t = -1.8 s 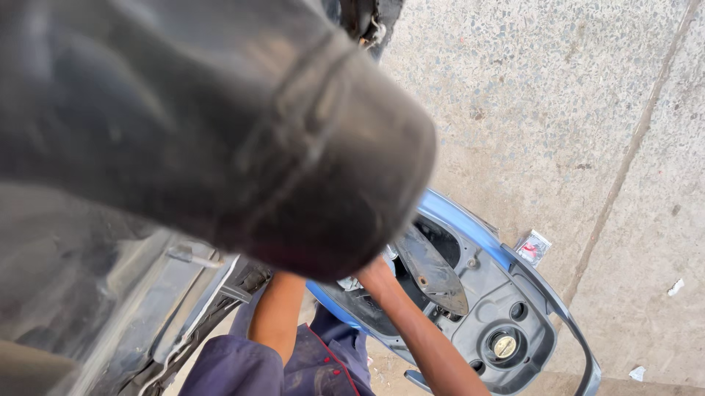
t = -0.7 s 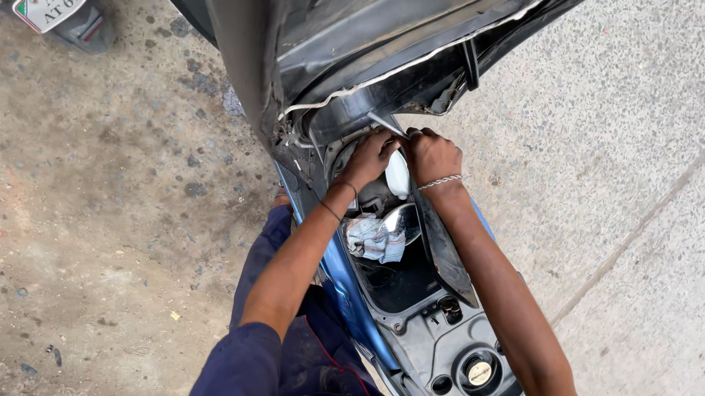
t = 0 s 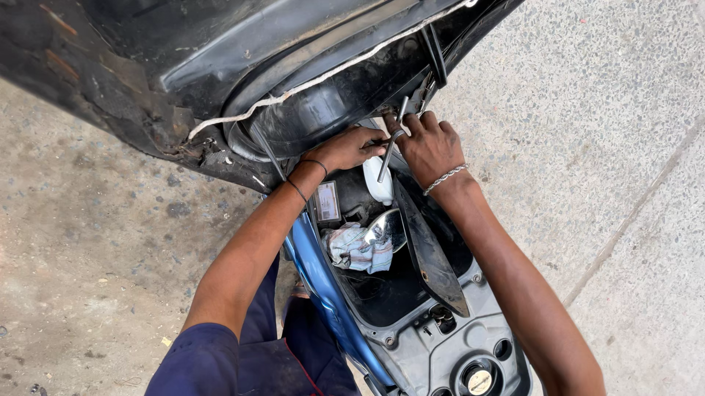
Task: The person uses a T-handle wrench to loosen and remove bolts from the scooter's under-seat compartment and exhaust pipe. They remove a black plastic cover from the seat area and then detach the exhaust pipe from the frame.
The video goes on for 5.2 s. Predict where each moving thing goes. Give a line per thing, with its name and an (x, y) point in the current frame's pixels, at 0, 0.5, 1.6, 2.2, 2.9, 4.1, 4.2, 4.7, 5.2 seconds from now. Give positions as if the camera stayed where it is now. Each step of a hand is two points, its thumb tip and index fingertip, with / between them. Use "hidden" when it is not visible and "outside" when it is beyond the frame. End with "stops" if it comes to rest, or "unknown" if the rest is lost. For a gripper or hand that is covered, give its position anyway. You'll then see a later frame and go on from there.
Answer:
metal T-handle wrench: (393, 139) (385, 145) (375, 131) (382, 134) (381, 135) (382, 132) (380, 131) (377, 132) (434, 193)
left hand: (396, 151)/(396, 135) (390, 150)/(394, 145) (381, 151)/(376, 147) (388, 149)/(387, 144) (386, 151)/(393, 145) (363, 113)/(381, 129) (364, 108)/(379, 130) (371, 111)/(374, 132) (326, 202)/(323, 202)
right hand: (400, 145)/(392, 125) (403, 145)/(401, 122) (406, 150)/(372, 130) (401, 133)/(409, 128) (412, 126)/(408, 107) (379, 133)/(400, 141) (379, 133)/(399, 142) (375, 136)/(392, 144) (470, 205)/(465, 219)

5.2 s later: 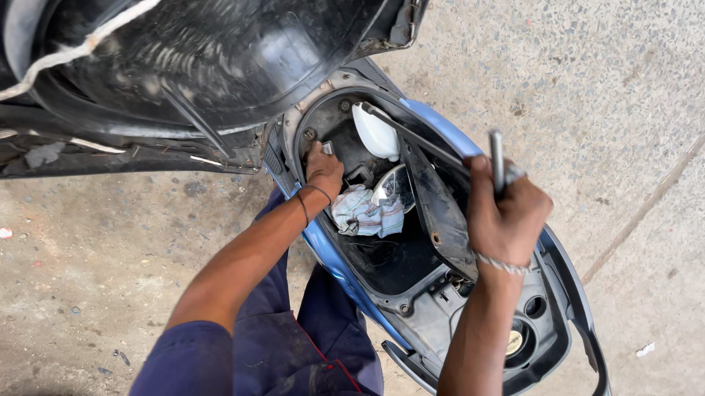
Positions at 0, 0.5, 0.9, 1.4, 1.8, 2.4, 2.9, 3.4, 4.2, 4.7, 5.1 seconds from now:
metal T-handle wrench: (435, 148) (464, 260) (426, 246) (427, 238) (433, 244) (439, 232) (434, 232) (430, 214) (411, 218) (379, 216) (395, 219)
small flat plastic card case: (327, 148) (327, 148) (327, 148) (327, 148) (336, 126) stops
small metal bolt: hidden hidden hidden hidden hidden hidden hidden (344, 170) (341, 168) (334, 168) (335, 156)
left hand: (333, 168)/(331, 169) (329, 168)/(328, 168) (337, 181)/(341, 178) (335, 175)/(339, 176) (340, 131)/(331, 132) (326, 138)/(326, 148) (318, 129)/(323, 128) (341, 162)/(336, 178) (340, 158)/(338, 173) (320, 156)/(333, 149) (312, 137)/(321, 138)
right hand: (479, 159)/(475, 176) (514, 293)/(503, 290) (490, 272)/(473, 272) (496, 265)/(476, 267) (503, 278)/(485, 279) (501, 267)/(486, 266) (499, 265)/(483, 265) (480, 231)/(472, 235) (462, 245)/(454, 243) (405, 246)/(406, 237) (427, 253)/(425, 243)

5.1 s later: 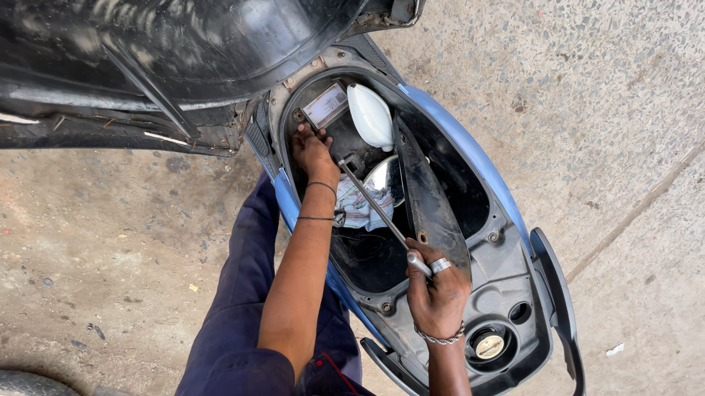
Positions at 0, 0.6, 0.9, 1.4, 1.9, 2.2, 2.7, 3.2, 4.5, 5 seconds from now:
metal T-handle wrench: (381, 215) (386, 221) (383, 226) (388, 241) (382, 243) (393, 236) (390, 245) (392, 248) (395, 231) (368, 168)
small flat plastic card case: (326, 107) (339, 110) stops
small metal bolt: (323, 142) (325, 120) (319, 121) hidden hidden hidden hidden hidden hidden hidden
left hand: (300, 119)/(310, 121) (333, 121)/(324, 106) (328, 116)/(317, 110) (306, 109)/(301, 102) (326, 134)/(298, 117) (327, 137)/(289, 109) (327, 143)/(304, 119) (297, 111)/(289, 108) (313, 123)/(314, 124) (336, 132)/(348, 128)
right hand: (412, 253)/(411, 243) (428, 259)/(423, 254) (422, 263)/(417, 257) (426, 285)/(421, 279) (423, 282)/(423, 276) (429, 276)/(428, 269) (427, 281)/(426, 275) (425, 286)/(424, 279) (428, 267)/(428, 259) (390, 199)/(391, 183)

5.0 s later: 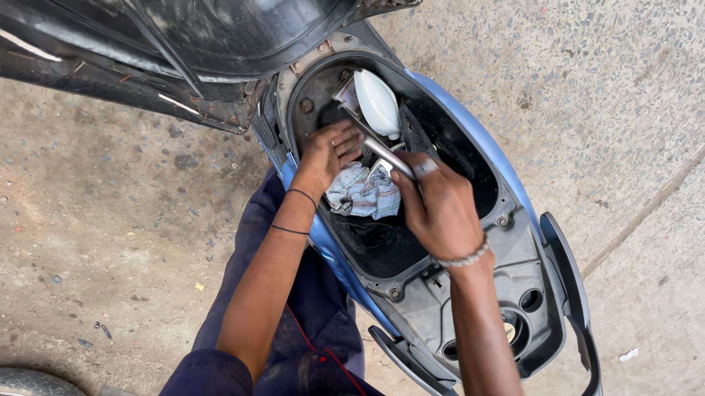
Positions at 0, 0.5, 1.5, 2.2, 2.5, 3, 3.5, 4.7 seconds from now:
metal T-handle wrench: (377, 145) (334, 109) (318, 89) (345, 92) (346, 88) (347, 89) (349, 70) (394, 100)
left hand: (343, 119)/(355, 115) (328, 98)/(329, 84) (356, 139)/(355, 119) (317, 148)/(317, 133) (319, 148)/(318, 133) (319, 147)/(318, 134) (300, 134)/(301, 120) (329, 110)/(312, 89)
right hand: (399, 176)/(400, 161) (364, 103)/(348, 100) (334, 95)/(326, 79) (365, 98)/(359, 83) (364, 92)/(358, 76) (365, 91)/(361, 77) (357, 71)/(358, 57) (441, 89)/(439, 85)

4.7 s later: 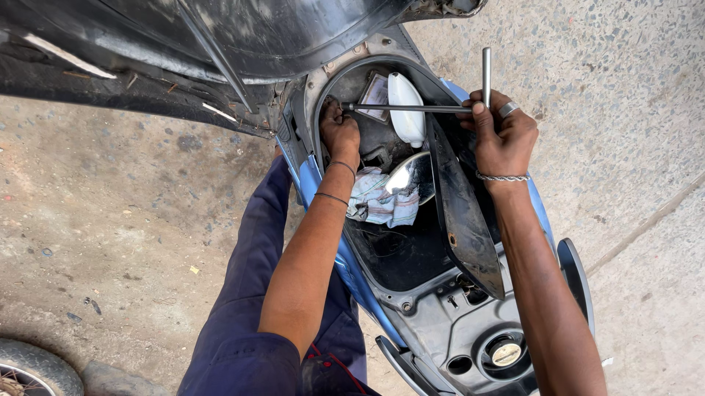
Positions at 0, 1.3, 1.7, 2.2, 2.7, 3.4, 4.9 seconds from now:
metal T-handle wrench: (424, 108) (442, 129) (439, 127) (415, 128) (386, 110) (336, 101) (321, 74)
left hand: (350, 109)/(334, 85) (357, 100)/(362, 94) (354, 102)/(360, 95) (346, 105)/(345, 88) (336, 103)/(325, 98) (352, 113)/(332, 84) (337, 88)/(332, 75)
right hand: (476, 103)/(473, 97) (503, 139)/(505, 131) (503, 133)/(506, 124) (461, 144)/(462, 133) (410, 117)/(409, 100) (368, 109)/(340, 87) (381, 266)/(375, 256)

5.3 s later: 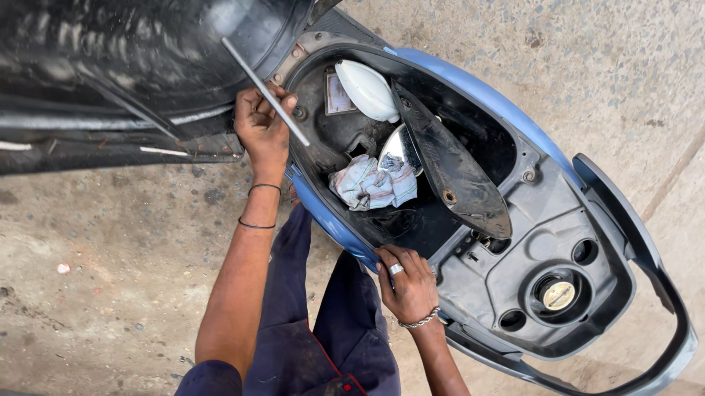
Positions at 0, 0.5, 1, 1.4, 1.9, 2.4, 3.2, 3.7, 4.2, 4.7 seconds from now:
metal T-handle wrench: (268, 93) (289, 110) (289, 109) (279, 87) (301, 100) (287, 102) (310, 138) (284, 90) (304, 115) (259, 99)
left hand: (292, 98)/(274, 97) (298, 114)/(303, 103) (297, 122)/(312, 83) (254, 69)/(285, 75) (286, 75)/(323, 105) (289, 111)/(290, 71) (351, 128)/(346, 117) (290, 51)/(287, 53) (352, 142)/(343, 129) (324, 75)/(328, 54)

